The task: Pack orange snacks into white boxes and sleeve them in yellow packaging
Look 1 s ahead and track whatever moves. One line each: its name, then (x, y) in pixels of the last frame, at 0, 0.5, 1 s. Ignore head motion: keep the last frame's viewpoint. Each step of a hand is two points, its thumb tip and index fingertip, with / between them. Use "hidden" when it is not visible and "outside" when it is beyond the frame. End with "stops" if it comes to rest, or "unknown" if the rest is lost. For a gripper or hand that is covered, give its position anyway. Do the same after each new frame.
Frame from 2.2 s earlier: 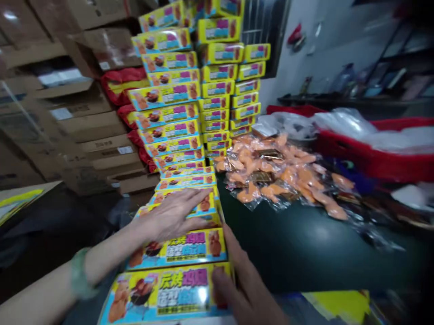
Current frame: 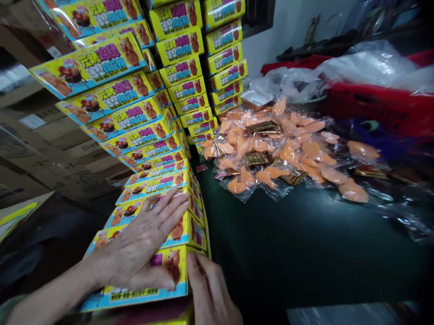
yellow and blue printed box: (139, 278) outside (151, 304)
yellow and blue printed box: (141, 237) (99, 297) (99, 297)
left hand: (176, 283)/(188, 203) outside/(129, 235) outside/(152, 226)
right hand: (189, 285)/(185, 248) (144, 230)/(172, 169) (144, 202)/(157, 181)

